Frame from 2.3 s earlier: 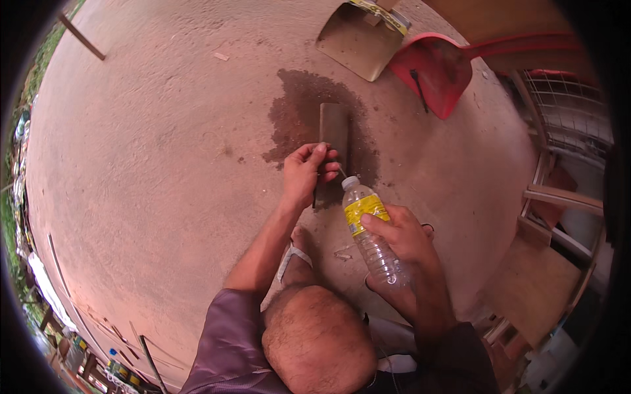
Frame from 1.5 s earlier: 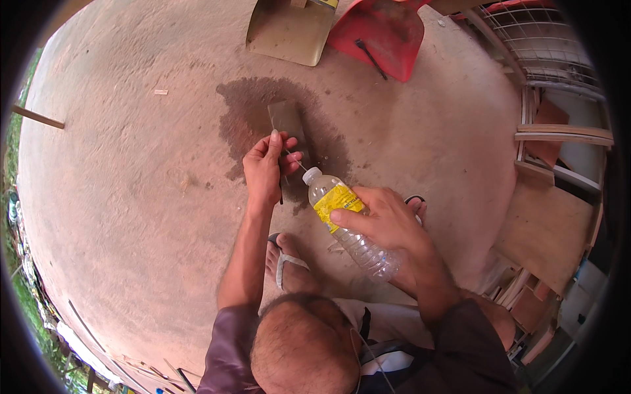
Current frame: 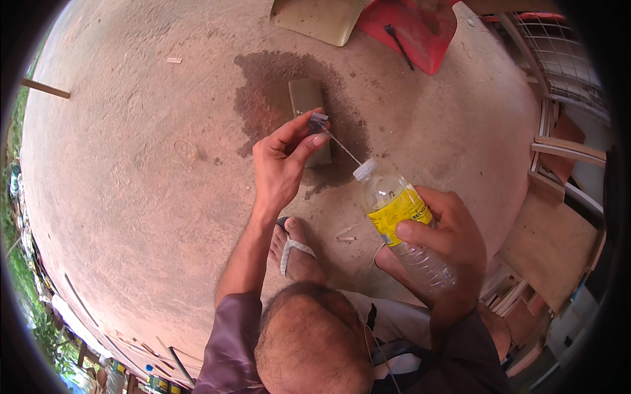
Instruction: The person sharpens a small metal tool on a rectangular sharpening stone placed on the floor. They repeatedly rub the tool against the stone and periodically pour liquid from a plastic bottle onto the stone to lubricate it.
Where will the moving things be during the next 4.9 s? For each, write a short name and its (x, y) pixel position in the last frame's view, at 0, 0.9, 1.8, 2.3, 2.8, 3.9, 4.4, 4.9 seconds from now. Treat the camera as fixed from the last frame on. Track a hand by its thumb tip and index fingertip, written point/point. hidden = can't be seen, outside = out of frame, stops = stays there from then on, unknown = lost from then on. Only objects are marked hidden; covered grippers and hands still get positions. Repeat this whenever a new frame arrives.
clear plastic bottle with yellow label: (406, 225) (410, 222) (408, 222) (410, 225) (423, 124) (419, 115) stops
small metal chisel with dark shank: (314, 128) (311, 131) (306, 140) (309, 152) (313, 155) (329, 103) (333, 135) (330, 110)
left hand: (322, 138)/(315, 111) (323, 139)/(317, 121) (326, 146)/(319, 140) (322, 143)/(312, 114) (321, 142)/(306, 111) (298, 115)/(298, 92) (334, 169)/(315, 136) (337, 146)/(313, 111)
right hand: (397, 231)/(394, 211) (404, 224)/(398, 213) (401, 224)/(397, 211) (406, 232)/(402, 218) (406, 139)/(422, 113) (332, 104)/(333, 100) (337, 137)/(340, 135) (336, 111)/(337, 108)

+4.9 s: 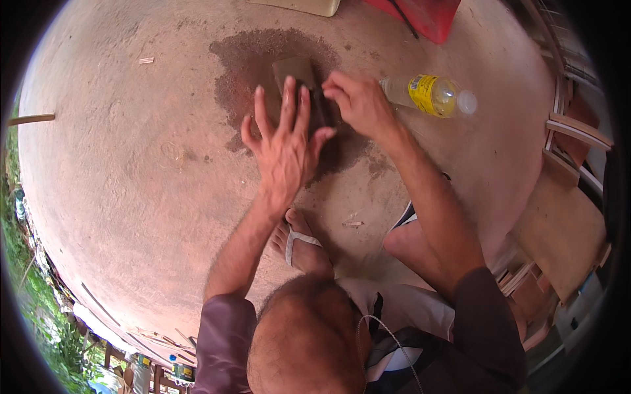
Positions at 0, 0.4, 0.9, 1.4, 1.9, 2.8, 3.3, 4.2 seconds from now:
small metal chisel with dark shank: (321, 91) (325, 111) (322, 100) (329, 138) (327, 87) (316, 142) (321, 151) (318, 157)
left hand: (332, 130)/(302, 94) (338, 157)/(308, 119) (335, 145)/(305, 105) (338, 181)/(315, 143) (321, 126)/(281, 85) (320, 169)/(308, 120) (327, 205)/(313, 134) (315, 188)/(313, 129)
right hand: (328, 91)/(329, 88) (332, 115)/(334, 112) (329, 99)/(332, 97) (334, 128)/(336, 127) (332, 88)/(336, 84) (328, 161)/(318, 131) (333, 167)/(322, 139) (325, 172)/(317, 146)

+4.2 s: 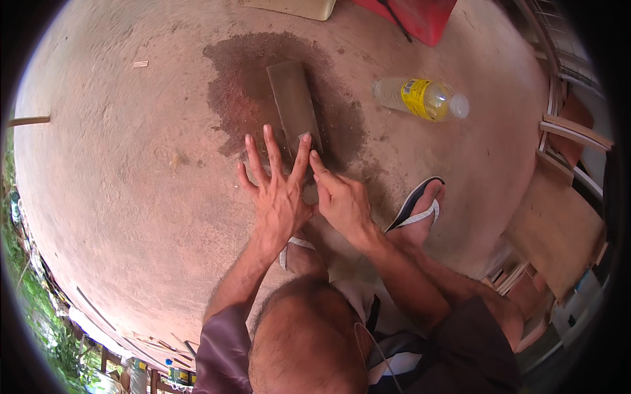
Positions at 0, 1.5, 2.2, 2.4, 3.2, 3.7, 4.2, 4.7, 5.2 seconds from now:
small metal chisel with dark shank: (313, 161) (294, 103) (296, 133) (291, 99) (295, 116) (294, 100) (293, 82) (291, 88) (291, 96)
left hand: (309, 191)/(307, 133) (293, 164)/(274, 89) (293, 174)/(294, 112) (287, 156)/(283, 85) (297, 157)/(296, 97) (297, 141)/(290, 78) (300, 123)/(290, 63) (301, 133)/(290, 66) (299, 137)/(288, 72)
right hand: (319, 176)/(311, 149) (300, 127)/(293, 97) (303, 158)/(297, 132) (295, 121)/(290, 95) (301, 135)/(296, 107) (295, 123)/(292, 94) (291, 108)/(288, 85) (289, 110)/(292, 111) (290, 116)/(290, 117)

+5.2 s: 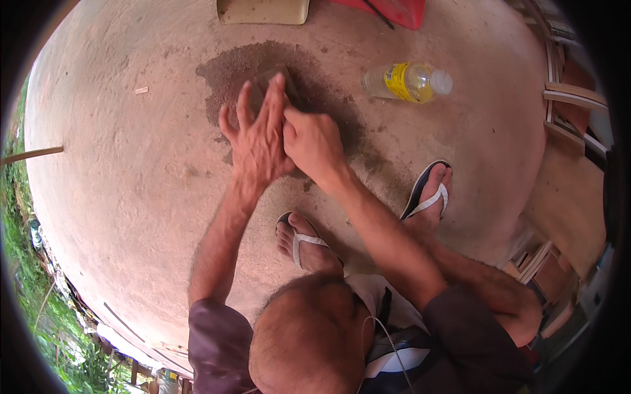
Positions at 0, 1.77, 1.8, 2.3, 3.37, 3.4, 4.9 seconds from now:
small metal chisel with dark shank: (285, 101) (284, 83) (281, 74) (284, 157) (286, 165) (287, 165) (297, 167)
left hand: (299, 140)/(277, 79) (295, 123)/(274, 60) (289, 111)/(265, 45) (268, 150)/(250, 121) (272, 146)/(265, 124) (272, 147)/(266, 124) (232, 120)/(227, 109)
right hand: (287, 121)/(288, 122) (292, 106)/(283, 91) (287, 91)/(277, 75) (287, 170)/(292, 154) (290, 187)/(298, 170) (290, 187)/(299, 170) (301, 187)/(311, 176)

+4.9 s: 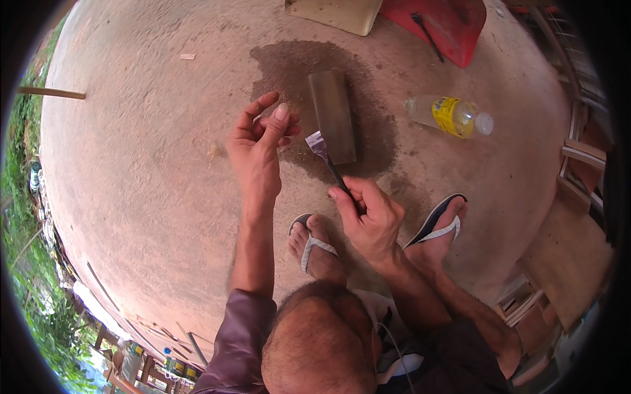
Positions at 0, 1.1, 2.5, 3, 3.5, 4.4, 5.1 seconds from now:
small metal chisel with dark shank: (334, 170) (338, 172) (364, 148) (361, 145) (364, 118) (359, 93) (356, 155)
left hand: (282, 109)/(276, 97) (332, 161)/(288, 101) (313, 145)/(286, 102) (360, 169)/(340, 127) (366, 155)/(338, 106) (360, 131)/(329, 83) (358, 191)/(332, 147)
right hand: (334, 190)/(346, 182) (328, 196)/(344, 187) (366, 161)/(374, 160) (371, 148)/(379, 148) (374, 130)/(383, 129) (366, 106)/(375, 105) (366, 157)/(375, 153)

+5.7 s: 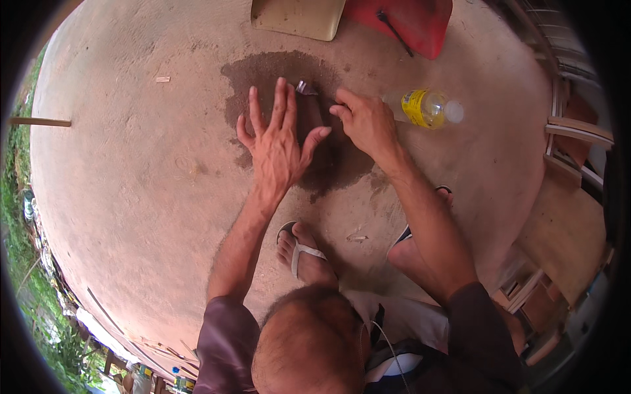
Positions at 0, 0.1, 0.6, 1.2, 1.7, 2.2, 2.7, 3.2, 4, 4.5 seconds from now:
small metal chisel with dark shank: (328, 97) (328, 95) (322, 167) (346, 142) (343, 134) (342, 150) (336, 121) (336, 138) (327, 142) (331, 160)
left hand: (327, 131)/(287, 91) (305, 111)/(259, 77) (309, 132)/(301, 134) (301, 142)/(299, 118) (340, 178)/(325, 137) (344, 194)/(325, 156) (345, 175)/(320, 133) (344, 183)/(318, 142) (338, 186)/(313, 147) (344, 195)/(324, 156)
right hand: (334, 110)/(345, 108) (329, 109)/(340, 108) (326, 179)/(330, 190) (358, 146)/(359, 144) (357, 134)/(354, 133) (357, 150)/(355, 148) (353, 129)/(352, 129) (347, 134)/(351, 131) (331, 141)/(332, 141) (333, 160)/(335, 159)

